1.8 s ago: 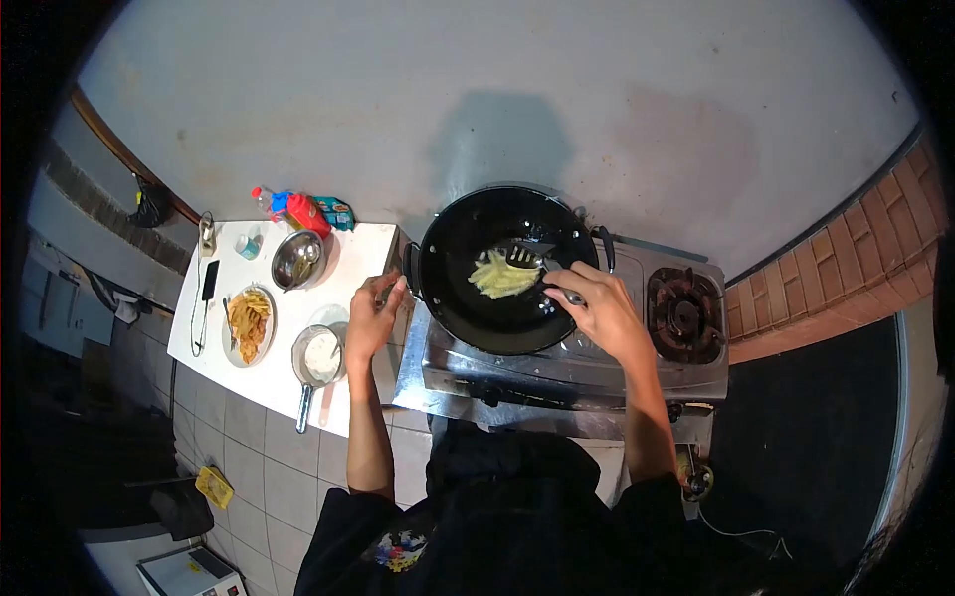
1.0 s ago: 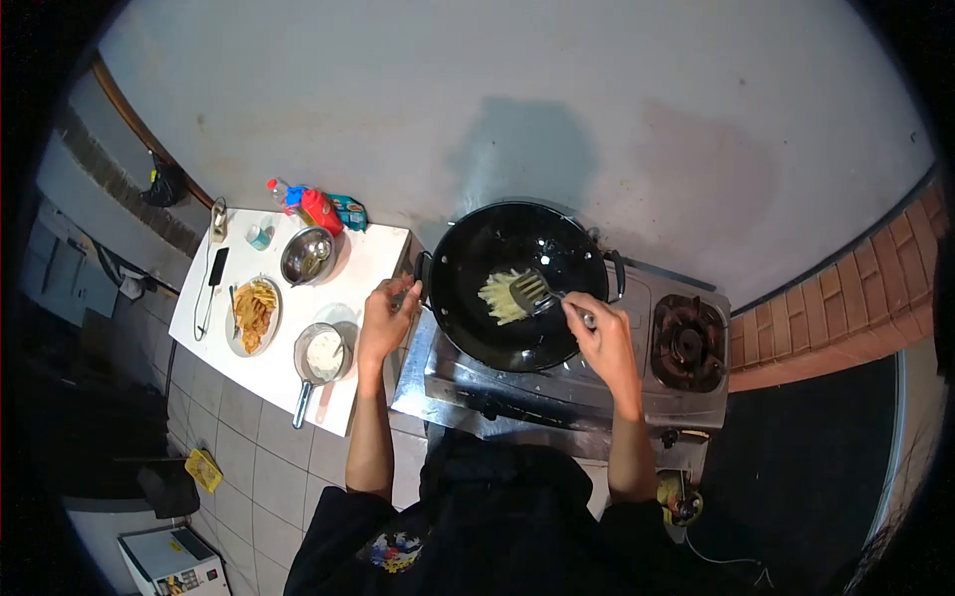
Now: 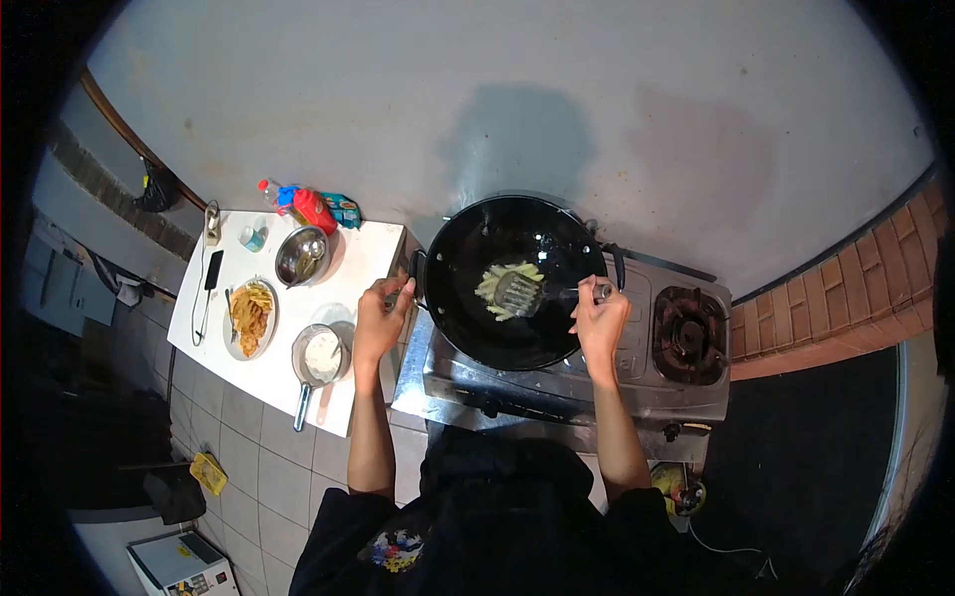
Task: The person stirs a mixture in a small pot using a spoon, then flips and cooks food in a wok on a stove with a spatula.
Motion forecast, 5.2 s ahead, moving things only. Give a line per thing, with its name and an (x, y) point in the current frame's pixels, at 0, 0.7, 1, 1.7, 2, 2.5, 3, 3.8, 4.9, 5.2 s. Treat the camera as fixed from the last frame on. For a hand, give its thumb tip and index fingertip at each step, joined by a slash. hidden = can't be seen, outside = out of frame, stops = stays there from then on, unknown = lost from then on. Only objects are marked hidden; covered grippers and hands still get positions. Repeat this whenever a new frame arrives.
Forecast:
slotted metal spatula: (554, 294) (562, 297) (561, 308) (567, 281) (590, 285) (584, 280) (586, 267) (578, 269) (563, 272) (562, 275)
right hand: (588, 276)/(578, 290) (596, 281)/(585, 294) (595, 293)/(586, 303) (604, 260)/(596, 269) (631, 267)/(622, 275) (606, 299)/(599, 288) (607, 295)/(604, 275) (605, 288)/(603, 279) (569, 251)/(579, 256) (572, 249)/(578, 259)

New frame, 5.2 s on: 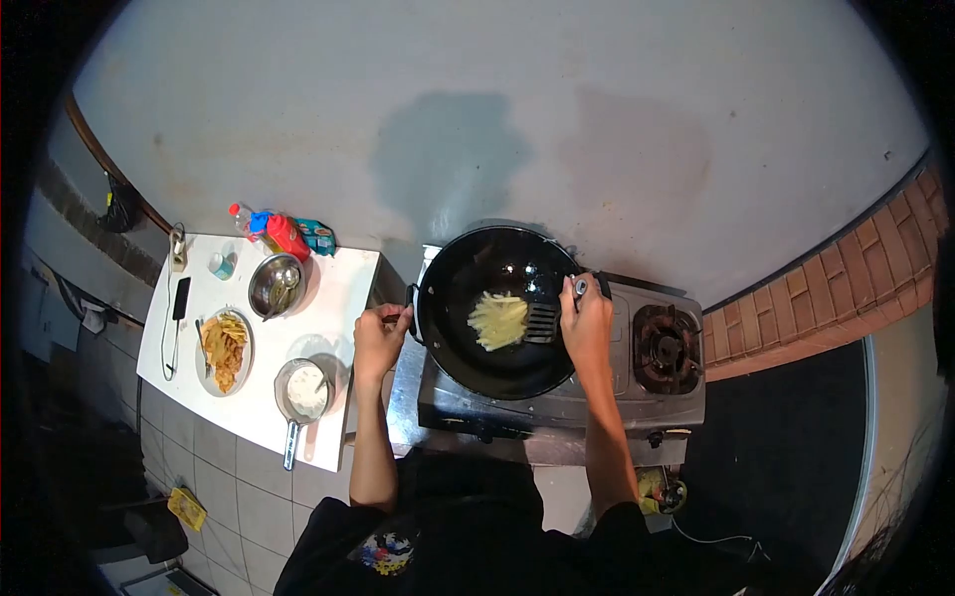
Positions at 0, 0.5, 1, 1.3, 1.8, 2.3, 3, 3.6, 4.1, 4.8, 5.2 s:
slotted metal spatula: (558, 307) (546, 308) (545, 284) (542, 308) (563, 334) (549, 345) (549, 336) (548, 343) (545, 338) (553, 311) (539, 300)
right hand: (568, 282)/(573, 291) (551, 309)/(552, 302) (554, 300)/(554, 289) (546, 332)/(548, 319) (595, 321)/(588, 326) (587, 336)/(576, 344) (584, 331)/(575, 337) (578, 344)/(572, 343) (567, 344)/(566, 337) (580, 312)/(572, 313) (563, 300)/(557, 299)

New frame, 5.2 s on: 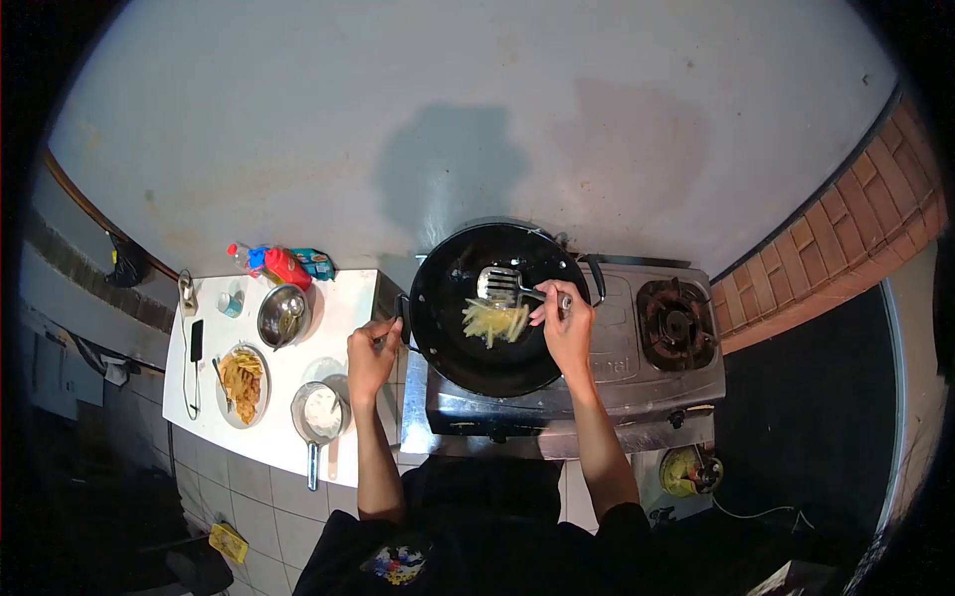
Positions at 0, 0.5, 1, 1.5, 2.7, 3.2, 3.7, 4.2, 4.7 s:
slotted metal spatula: (525, 292) (520, 305) (549, 322) (556, 339) (539, 297) (527, 305) (525, 302) (503, 292) (516, 312)
left hand: (399, 323)/(396, 322) (399, 322)/(393, 321) (398, 320)/(393, 322) (399, 321)/(395, 323) (406, 333)/(388, 321) (397, 357)/(379, 340) (396, 368)/(378, 351) (396, 349)/(378, 335) (395, 343)/(380, 333)
right hand: (549, 288)/(544, 289) (559, 288)/(550, 296) (570, 328)/(568, 324) (574, 355)/(571, 344) (557, 292)/(552, 294) (538, 285)/(537, 293) (535, 289)/(535, 290) (522, 281)/(522, 284) (520, 296)/(524, 297)

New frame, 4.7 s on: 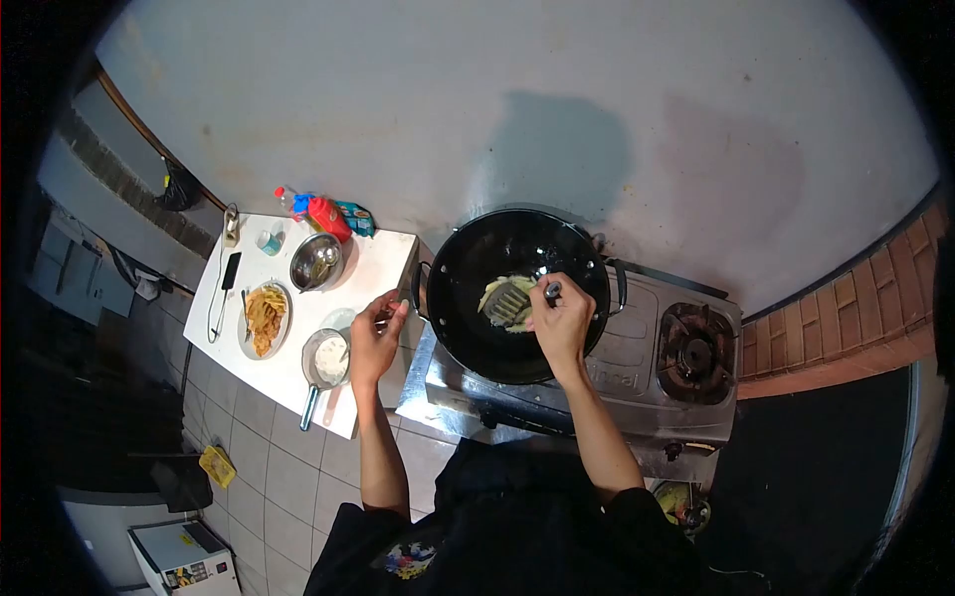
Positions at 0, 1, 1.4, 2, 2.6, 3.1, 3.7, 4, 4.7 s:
slotted metal spatula: (527, 299) (539, 294) (561, 303) (556, 302) (551, 297) (562, 311) (562, 323) (559, 321) (539, 306)
right hand: (535, 285)/(538, 286) (552, 287)/(555, 287) (586, 285)/(580, 292) (583, 285)/(576, 291) (578, 281)/(570, 288) (594, 294)/(587, 305) (579, 305)/(586, 324) (574, 302)/(581, 323) (565, 295)/(556, 317)

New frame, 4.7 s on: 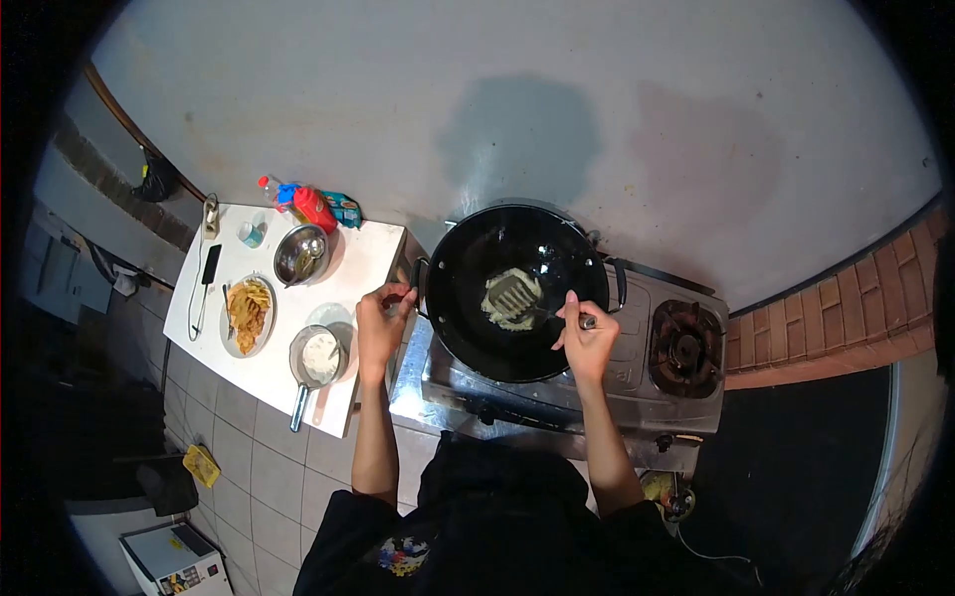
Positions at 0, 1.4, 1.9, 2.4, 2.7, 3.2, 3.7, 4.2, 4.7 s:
slotted metal spatula: (543, 305) (527, 300) (541, 297) (538, 302) (561, 316) (581, 317) (551, 296) (552, 294) (565, 303)
right hand: (570, 295)/(560, 316) (540, 295)/(543, 298) (568, 286)/(565, 297) (565, 292)/(557, 305) (595, 302)/(586, 314) (591, 303)/(596, 309) (570, 269)/(568, 282) (572, 271)/(574, 283) (586, 276)/(586, 289)

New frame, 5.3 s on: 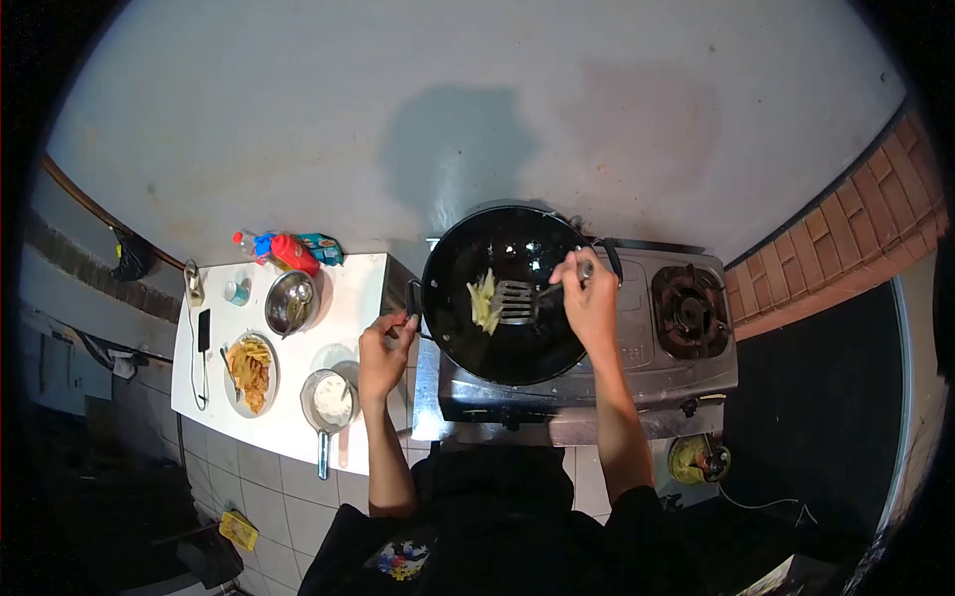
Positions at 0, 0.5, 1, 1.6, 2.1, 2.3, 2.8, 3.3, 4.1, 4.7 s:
slotted metal spatula: (545, 292) (566, 288) (549, 287) (545, 279) (524, 279) (540, 292) (563, 292) (552, 310) (573, 307) (552, 323)
pale yellow potato strips: (483, 302) (495, 305) (498, 302) (488, 305) (496, 310) (506, 299) (507, 305) (508, 302) (506, 306) (502, 307)
right hand: (565, 257)/(567, 269) (574, 256)/(578, 268) (557, 257)/(561, 269) (566, 248)/(564, 262) (537, 251)/(539, 265) (563, 258)/(559, 271) (593, 266)/(583, 280) (583, 283)/(574, 296) (610, 291)/(594, 303) (570, 303)/(574, 325)

